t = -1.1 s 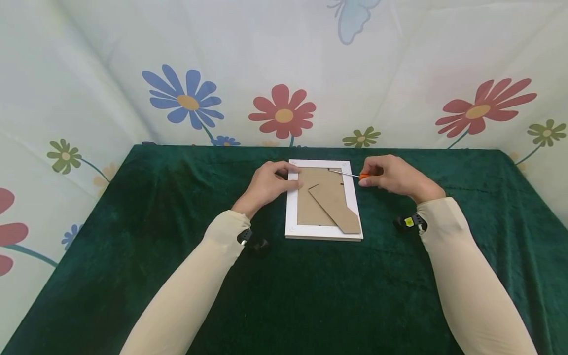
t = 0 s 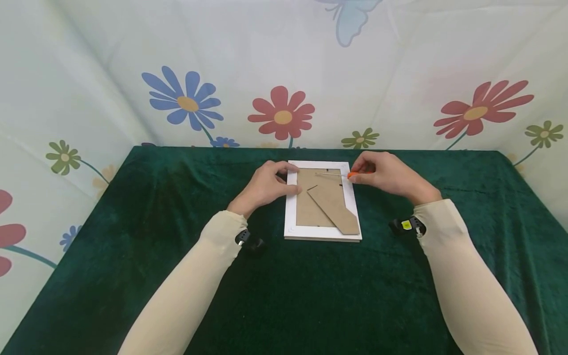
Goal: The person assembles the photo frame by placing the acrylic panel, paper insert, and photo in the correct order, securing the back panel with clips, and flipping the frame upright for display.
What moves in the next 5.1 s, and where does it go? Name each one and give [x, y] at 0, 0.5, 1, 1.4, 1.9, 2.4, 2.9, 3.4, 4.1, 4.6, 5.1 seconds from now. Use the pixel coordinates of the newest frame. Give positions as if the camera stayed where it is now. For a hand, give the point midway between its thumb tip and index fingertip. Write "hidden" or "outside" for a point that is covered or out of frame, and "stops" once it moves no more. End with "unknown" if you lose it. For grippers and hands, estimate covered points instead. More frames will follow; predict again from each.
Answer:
orange-handled screwdriver: [353, 176] [337, 174] [333, 176] [332, 177] stops
right hand: [344, 177] [329, 177] [324, 178] [323, 180] [325, 183] [326, 183] [326, 184] stops

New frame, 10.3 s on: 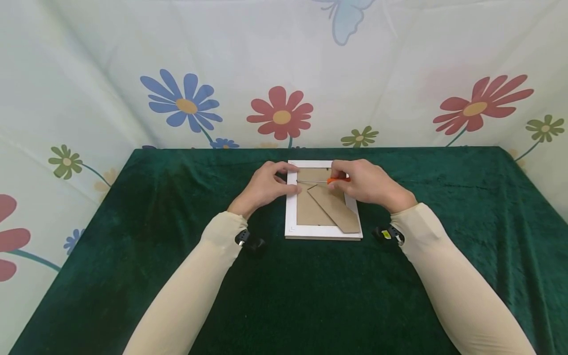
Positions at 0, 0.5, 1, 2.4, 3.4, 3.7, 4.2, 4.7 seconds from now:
orange-handled screwdriver: [332, 180] [332, 182] [333, 183] [334, 185] [337, 182] [338, 181] [345, 180] [351, 195]
right hand: [325, 186] [325, 188] [325, 189] [327, 192] [330, 185] [330, 182] [338, 185] [343, 198]

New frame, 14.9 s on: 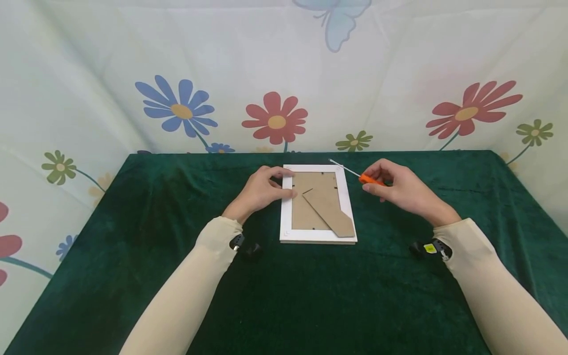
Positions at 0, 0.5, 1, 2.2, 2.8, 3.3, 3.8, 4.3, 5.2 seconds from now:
orange-handled screwdriver: [366, 178] [380, 165] [394, 163] [402, 174] [402, 177] stops
left hand: [288, 184] [288, 184] [288, 184] [288, 184] [287, 185] [286, 182] [278, 183] [279, 186] [280, 172]
right hand: [357, 182] [371, 169] [384, 166] [394, 176] [396, 175] [369, 170] [343, 175] [332, 182] [330, 182]

